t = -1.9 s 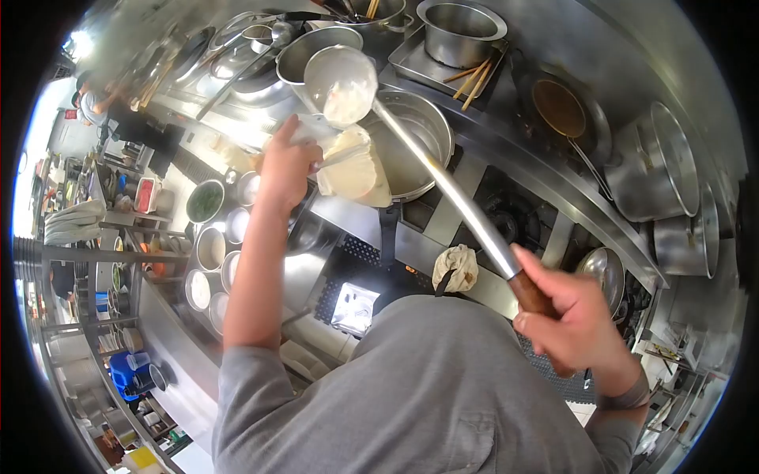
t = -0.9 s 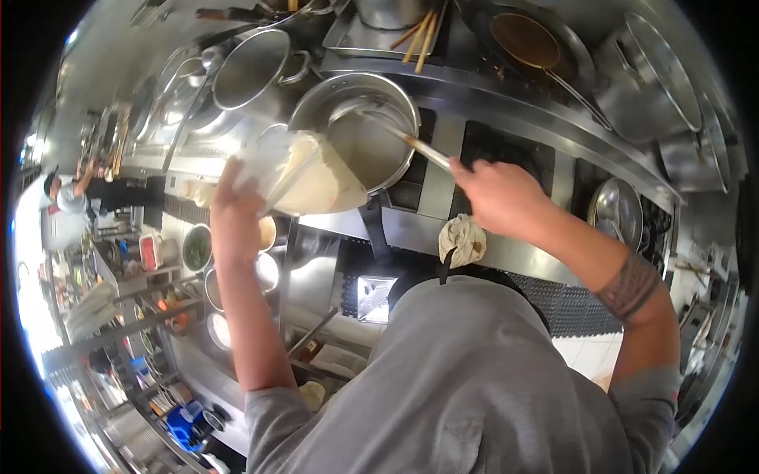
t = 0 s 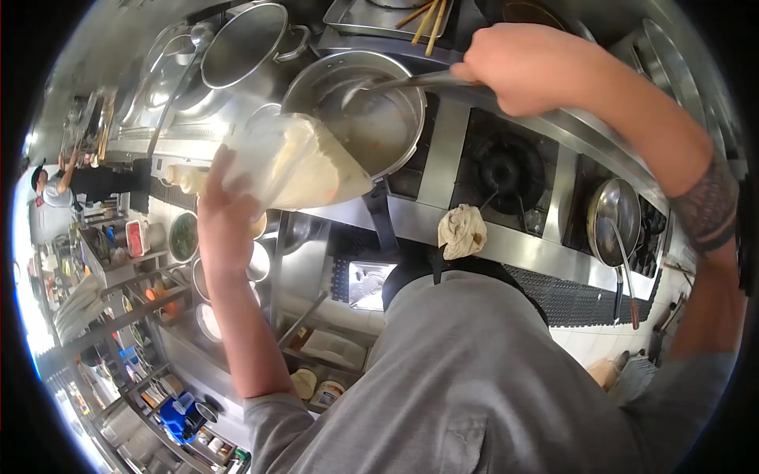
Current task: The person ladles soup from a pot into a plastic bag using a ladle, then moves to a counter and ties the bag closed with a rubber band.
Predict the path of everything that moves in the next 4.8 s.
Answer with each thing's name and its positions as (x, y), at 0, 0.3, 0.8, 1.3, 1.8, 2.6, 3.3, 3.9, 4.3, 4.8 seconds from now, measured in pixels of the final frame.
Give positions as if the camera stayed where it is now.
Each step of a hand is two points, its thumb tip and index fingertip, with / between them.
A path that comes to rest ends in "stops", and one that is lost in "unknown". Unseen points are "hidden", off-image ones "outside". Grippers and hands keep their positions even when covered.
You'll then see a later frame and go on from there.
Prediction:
long steel ladle with wooden handle: (415, 82) (436, 136) (398, 145) (411, 130) (375, 160) (393, 131) (446, 129) (446, 129) (446, 129) hidden
clear plastic bag of creamy soup: (308, 164) (301, 164) (295, 168) (298, 173) (297, 177) (276, 178) (275, 186) (330, 426) outside outside
left hand: (251, 206)/(232, 155) (249, 204)/(229, 148) (251, 204)/(227, 151) (260, 187)/(234, 141) (258, 175)/(228, 141) (266, 206)/(227, 149) (268, 216)/(214, 167) (328, 427)/(262, 426) outside outside
right hand: (514, 81)/(486, 80) (509, 152)/(524, 156) (470, 191)/(464, 195) (558, 295)/(535, 212) (532, 323)/(519, 261) (452, 150)/(443, 129) (294, 142)/(308, 135) (309, 429)/(309, 422) outside outside

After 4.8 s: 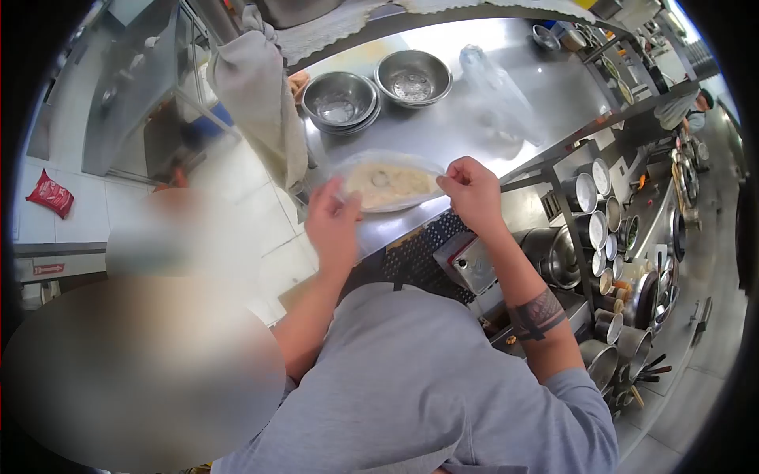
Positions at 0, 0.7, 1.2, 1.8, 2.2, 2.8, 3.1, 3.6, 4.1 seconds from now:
left hand: (357, 202)/(336, 178) (322, 177)/(323, 172) (329, 175)/(330, 171) (331, 170)/(334, 165) (332, 170)/(338, 165) (367, 193)/(367, 147) (413, 196)/(400, 154) (417, 186)/(409, 169) (421, 187)/(398, 168)
right hand: (441, 181)/(447, 180) (465, 172)/(464, 167) (460, 174)/(462, 171) (460, 157)/(466, 160) (466, 172)/(458, 156) (407, 161)/(399, 161) (401, 180)/(392, 174) (415, 203)/(410, 183) (436, 194)/(434, 174)

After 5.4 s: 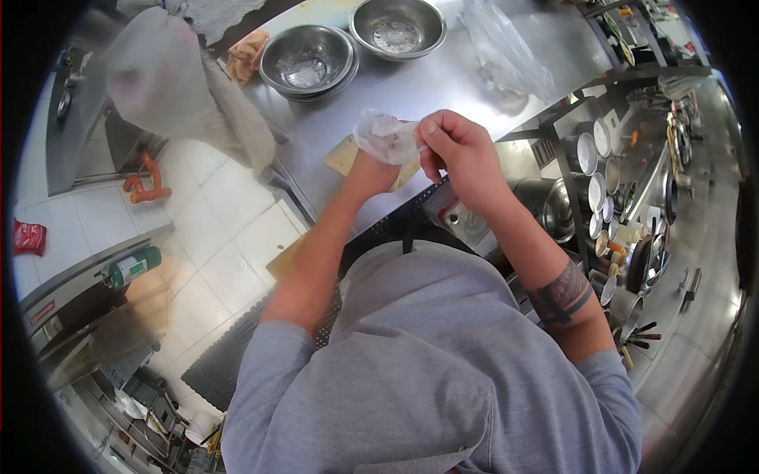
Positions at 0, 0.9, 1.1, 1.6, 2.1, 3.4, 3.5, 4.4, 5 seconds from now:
clear plastic bag of creamy soup: (379, 150) (372, 155) (358, 156) (366, 156) (388, 162) (398, 155) (398, 155) (383, 167) (388, 163)
left hand: (408, 147)/(412, 134) (426, 162)/(433, 136) (419, 166)/(424, 129) (401, 154)/(400, 117) (410, 145)/(405, 120) (397, 135)/(401, 115) (396, 136)/(399, 117) (390, 147)/(395, 144) (386, 145)/(387, 147)
right hand: (424, 124)/(415, 136) (368, 150)/(375, 134) (371, 146)/(376, 129) (373, 136)/(357, 113) (374, 112)/(369, 109) (394, 123)/(412, 124) (394, 132)/(413, 118) (406, 176)/(416, 181) (418, 144)/(415, 130)

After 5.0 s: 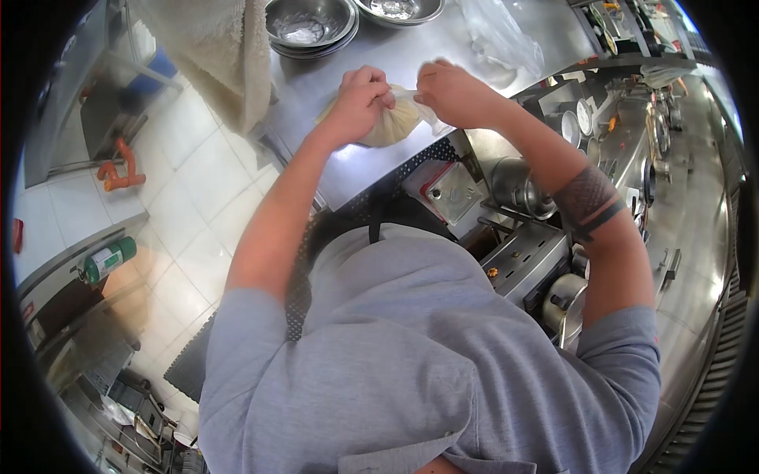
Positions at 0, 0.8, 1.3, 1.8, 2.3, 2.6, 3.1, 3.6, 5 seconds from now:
clear plastic bag of creamy soup: (388, 120) (391, 119) (386, 117) (394, 113) (386, 121) (402, 108) (392, 108) (394, 118) (388, 127)
left hand: (387, 101)/(387, 104) (394, 102)/(394, 105) (389, 98)/(391, 99) (391, 102)/(392, 107) (388, 114)/(386, 104) (377, 105)/(375, 97) (376, 128)/(375, 123) (385, 112)/(381, 107) (387, 106)/(378, 116)
right hand: (419, 100)/(416, 87) (407, 93)/(404, 95) (417, 108)/(403, 112) (386, 123)/(376, 125) (411, 113)/(406, 113) (421, 57)/(411, 55) (363, 79)/(359, 79) (400, 87)/(397, 88) (396, 99)/(400, 106)

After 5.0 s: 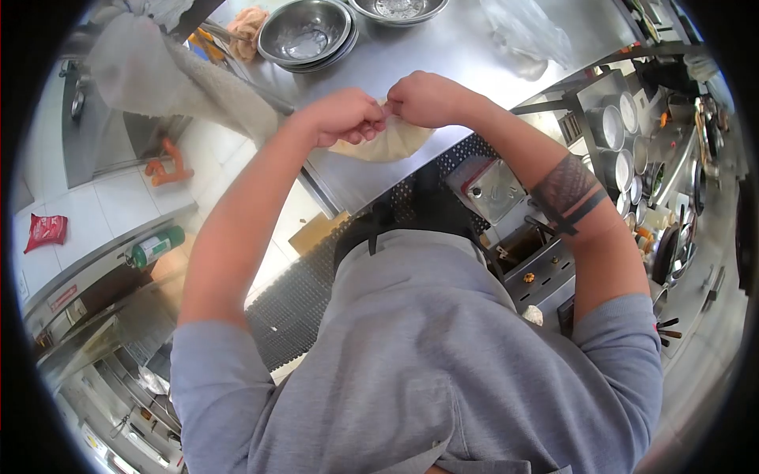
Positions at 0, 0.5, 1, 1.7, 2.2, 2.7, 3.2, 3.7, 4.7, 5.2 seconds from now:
clear plastic bag of creamy soup: (389, 136) (380, 113) (376, 112) (375, 111) (371, 105) (370, 109) (372, 116) (373, 118) (378, 136) (388, 126)
left hand: (386, 115)/(380, 126) (357, 105)/(384, 121) (359, 115)/(390, 116) (360, 117)/(394, 115) (368, 105)/(399, 108) (369, 116)/(378, 125) (372, 126)/(347, 114) (365, 122)/(342, 112) (373, 120)/(380, 116) (370, 114)/(380, 114)
right hand: (393, 108)/(402, 113) (393, 117)/(403, 134) (391, 118)/(402, 124) (389, 131)/(392, 116) (392, 117)/(395, 87) (374, 123)/(387, 98) (385, 117)/(392, 94) (376, 122)/(382, 96) (388, 120)/(381, 117) (393, 113)/(387, 111)

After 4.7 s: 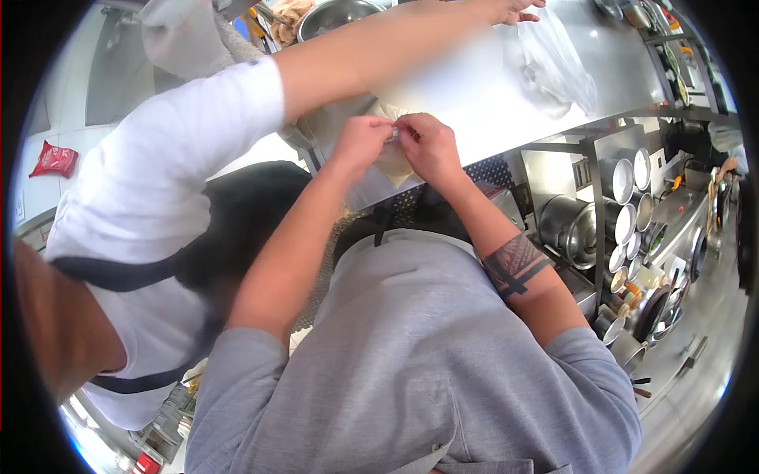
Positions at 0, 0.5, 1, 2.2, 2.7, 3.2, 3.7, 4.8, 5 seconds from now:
clear plastic bag of creamy soup: (393, 145) (404, 137) (409, 129) (405, 136) (399, 137) (394, 130) (384, 118) (272, 361) (261, 368)
left hand: (391, 129)/(399, 126) (389, 123)/(399, 124) (397, 128)/(396, 118) (403, 135)/(395, 114) (408, 135)/(403, 128) (417, 133)/(410, 127) (413, 129)/(404, 120) (357, 294)/(342, 294) (351, 320)/(342, 318)
right hand: (405, 132)/(399, 128) (410, 126)/(405, 123) (408, 135)/(407, 127) (401, 130)/(396, 124) (404, 116)/(412, 123) (393, 110)/(405, 131) (380, 120)/(399, 129) (219, 351)/(255, 323) (241, 364)/(252, 342)

